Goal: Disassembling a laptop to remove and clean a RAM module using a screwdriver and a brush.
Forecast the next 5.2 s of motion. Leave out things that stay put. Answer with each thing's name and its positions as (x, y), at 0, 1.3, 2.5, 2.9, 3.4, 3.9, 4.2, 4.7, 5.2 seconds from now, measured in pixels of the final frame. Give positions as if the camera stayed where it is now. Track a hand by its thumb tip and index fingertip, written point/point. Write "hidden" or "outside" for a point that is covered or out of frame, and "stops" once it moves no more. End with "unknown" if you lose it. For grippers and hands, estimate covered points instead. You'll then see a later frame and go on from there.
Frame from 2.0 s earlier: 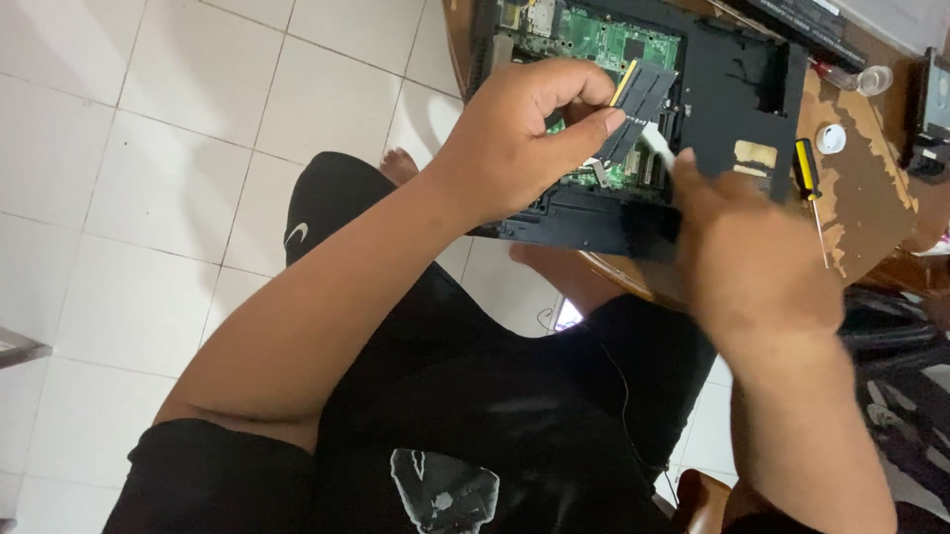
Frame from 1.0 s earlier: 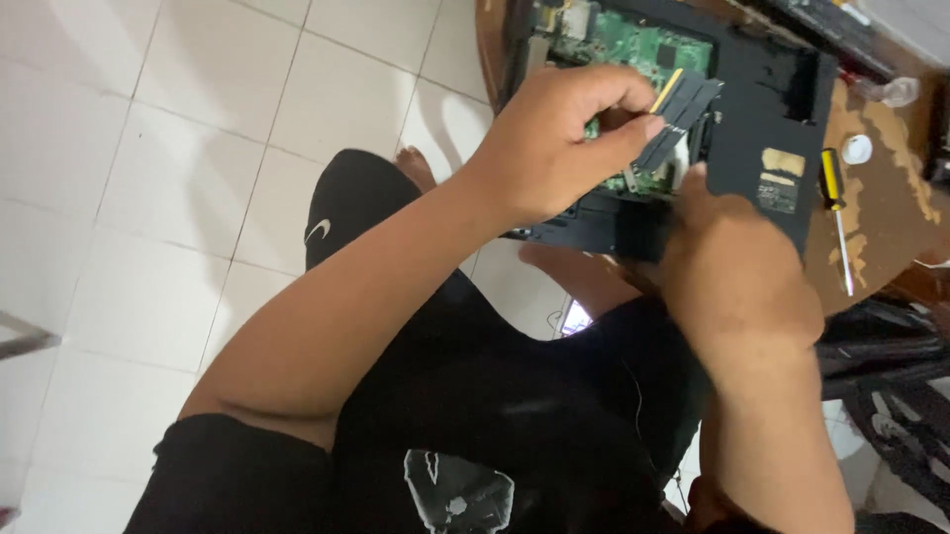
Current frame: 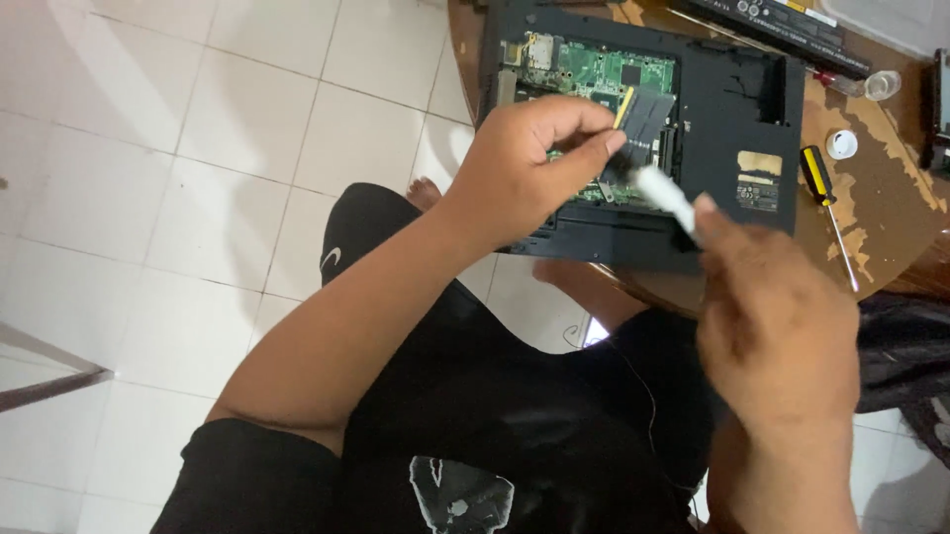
black RAM module: (640, 128) (707, 267) (672, 225) (691, 261) (666, 210) (692, 214) (702, 218) (696, 258) (692, 248)
white toothbrush: (684, 212) (850, 258) (720, 273) (729, 256) (722, 275) (727, 273) (712, 278) (722, 258) (784, 241)
left hand: (616, 139)/(595, 174) (697, 310)/(705, 289) (669, 245)/(607, 282) (688, 271)/(624, 303) (666, 232)/(612, 276) (677, 248)/(670, 273) (670, 245)/(684, 265) (674, 262)/(641, 294) (669, 257)/(609, 296)
right hand: (729, 263)/(710, 200) (760, 273)/(769, 276) (734, 308)/(740, 295) (735, 296)/(742, 282) (731, 311)/(737, 296) (735, 299)/(749, 294) (737, 306)/(743, 287) (732, 297)/(741, 270) (772, 278)/(796, 262)

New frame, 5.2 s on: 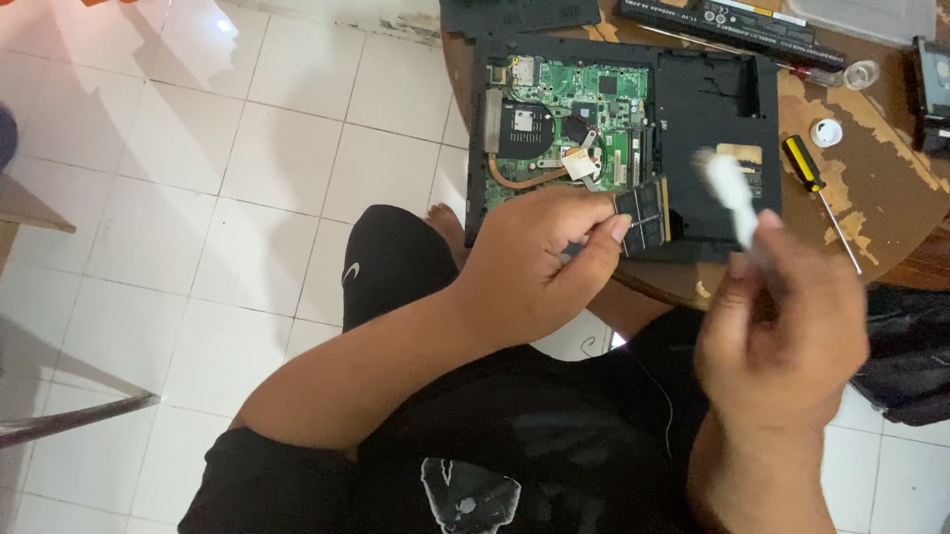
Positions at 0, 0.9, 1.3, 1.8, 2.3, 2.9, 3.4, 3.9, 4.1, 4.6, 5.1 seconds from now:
black RAM module: (638, 217) (661, 290) (640, 230) (647, 234) (647, 237) (642, 197) (645, 335) (691, 304) (712, 303) (710, 303) (693, 248)
white toothbrush: (744, 217) (630, 385) (688, 255) (704, 271) (694, 276) (668, 282) (753, 304) (833, 298) (866, 314) (865, 313) (777, 315)
left hand: (619, 226)/(572, 267) (648, 246)/(654, 286) (622, 223)/(634, 248) (624, 230)/(638, 249) (624, 233)/(635, 260) (612, 209)/(623, 232) (627, 322)/(608, 350) (661, 309)/(665, 305) (668, 304)/(653, 334) (666, 299)/(671, 321) (632, 255)/(641, 261)
right hand: (737, 252)/(757, 234) (674, 315)/(665, 314) (709, 294)/(707, 249) (716, 294)/(710, 284) (718, 293)/(713, 291) (692, 297)/(696, 279) (712, 333)/(708, 315) (736, 310)/(758, 312) (770, 311)/(796, 317) (776, 316)/(784, 318) (789, 332)/(795, 291)

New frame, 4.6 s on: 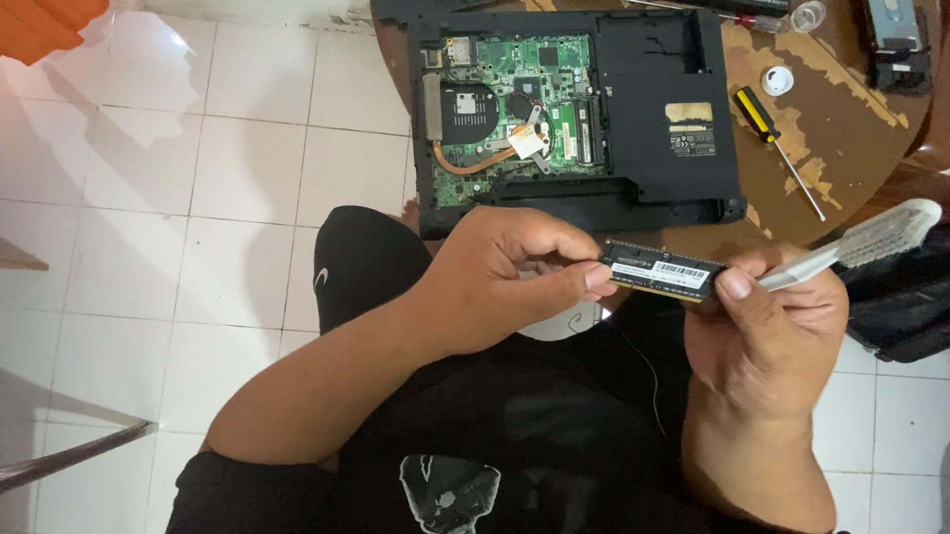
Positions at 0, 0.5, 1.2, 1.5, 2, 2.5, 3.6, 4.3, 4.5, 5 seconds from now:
black RAM module: (659, 271) (630, 218) (610, 200) (627, 211) (638, 218) (619, 220) (585, 281) (588, 273) (589, 269) (618, 274)
white toothbrush: (813, 264) (732, 275) (699, 250) (676, 258) (655, 249) (705, 235) (669, 260) (675, 279) (684, 265) (722, 269)
left hand: (605, 274)/(619, 295) (570, 232)/(583, 237) (552, 219)/(551, 255) (568, 227)/(563, 273) (574, 233)/(600, 235) (567, 234)/(574, 274) (562, 261)/(543, 293) (563, 232)/(568, 275) (562, 232)/(556, 281) (583, 252)/(610, 251)
right hand: (729, 277)/(738, 277) (743, 291)/(749, 249) (715, 257)/(735, 240) (692, 266)/(709, 241) (673, 259)/(689, 232) (712, 243)/(729, 230) (679, 264)/(686, 253) (688, 281)/(686, 256) (695, 268)/(695, 248) (655, 285)/(670, 278)

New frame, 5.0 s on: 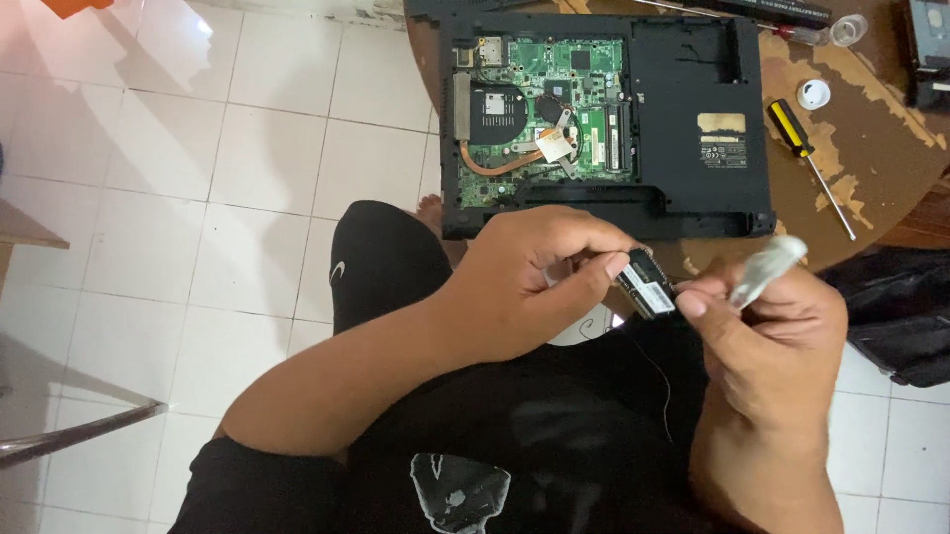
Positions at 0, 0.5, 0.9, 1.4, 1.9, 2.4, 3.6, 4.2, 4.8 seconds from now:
black RAM module: (646, 283) (642, 270) (647, 249) (632, 231) (619, 242) (623, 251) (610, 289) (591, 313) (584, 300)
white toothbrush: (753, 283) (713, 273) (701, 282) (754, 273) (668, 294) (684, 283) (687, 315) (659, 290) (637, 316)
left hand: (617, 260)/(642, 260) (630, 268)/(642, 217) (655, 315)/(652, 198) (630, 297)/(647, 168) (601, 313)/(637, 188) (607, 322)/(643, 196) (604, 343)/(638, 244) (576, 339)/(600, 277) (567, 328)/(586, 260)
right hand: (681, 296)/(698, 290) (663, 281)/(678, 292) (661, 272)/(671, 292) (746, 297)/(782, 265) (689, 307)/(695, 277) (700, 306)/(709, 276) (722, 333)/(714, 318) (689, 333)/(679, 323) (678, 330)/(653, 308)

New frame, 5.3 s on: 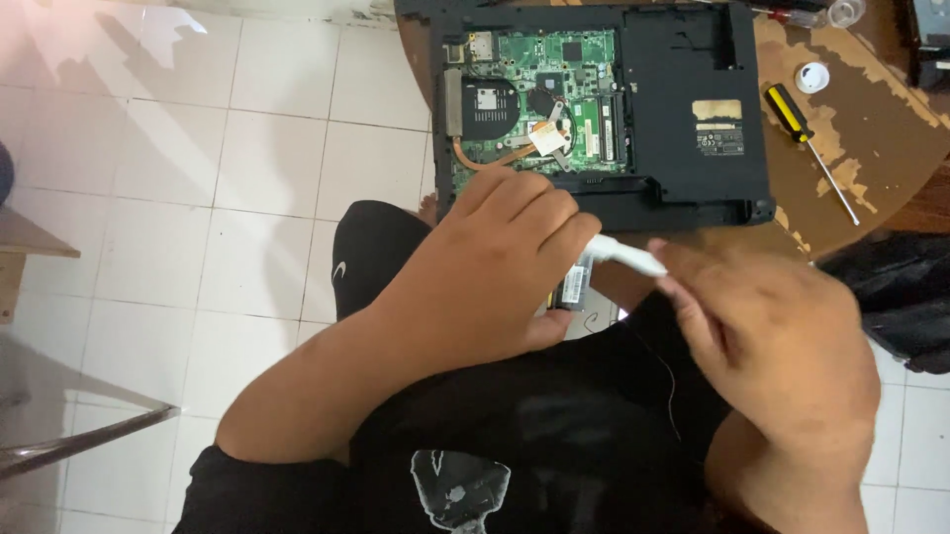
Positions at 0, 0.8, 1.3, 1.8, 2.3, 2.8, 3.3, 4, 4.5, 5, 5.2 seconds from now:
black RAM module: (572, 282) (587, 211) (585, 214) (605, 219) (584, 230) (586, 228) (573, 200) (559, 201) (569, 211) (579, 216) (580, 219)
white toothbrush: (640, 261) (640, 230) (655, 231) (614, 281) (679, 226) (673, 228) (641, 249) (625, 247) (630, 269) (642, 250) (634, 259)
left hand: (569, 312)/(577, 239) (555, 247)/(623, 157) (562, 261)/(615, 153) (567, 272)/(629, 172) (537, 264)/(616, 179) (547, 260)/(615, 171) (547, 252)/(590, 121) (546, 259)/(576, 118) (561, 272)/(581, 137) (567, 280)/(586, 149) (568, 283)/(589, 156)
right hand: (661, 306)/(654, 284) (657, 283)/(657, 234) (684, 281)/(677, 234) (659, 304)/(650, 271) (708, 274)/(707, 228) (704, 274)/(698, 236) (675, 286)/(670, 247) (653, 287)/(644, 241) (665, 283)/(649, 245) stops

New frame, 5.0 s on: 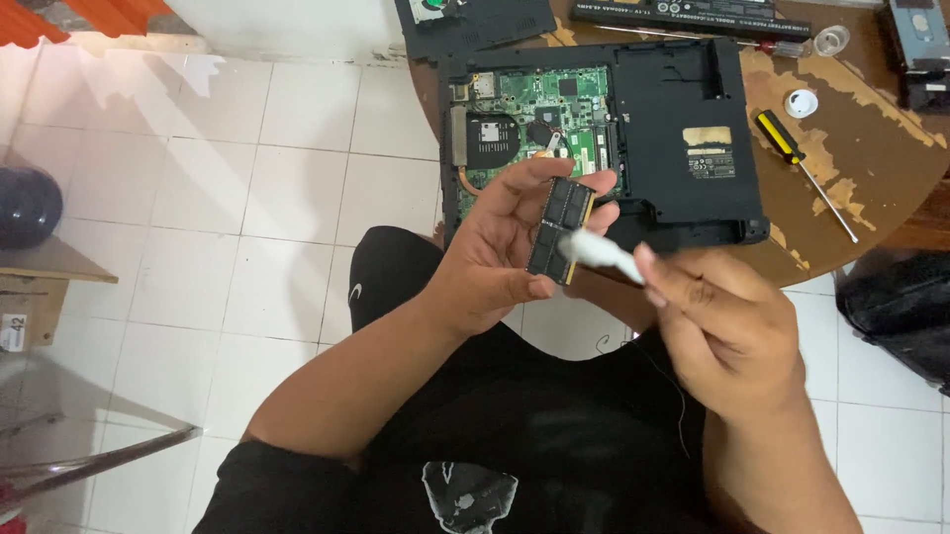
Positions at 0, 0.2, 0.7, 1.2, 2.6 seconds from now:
black RAM module: (561, 231) (562, 234) (562, 233) (568, 253) (580, 269)
white toothbrush: (626, 263) (620, 271) (623, 255) (651, 239) (649, 247)
left hand: (551, 289)/(567, 172) (552, 291)/(570, 178) (552, 294)/(569, 181) (554, 311)/(584, 197) (566, 322)/(599, 208)
right hand: (651, 291)/(640, 256) (649, 292)/(636, 259) (651, 288)/(638, 256) (672, 268)/(667, 238) (664, 279)/(671, 244)

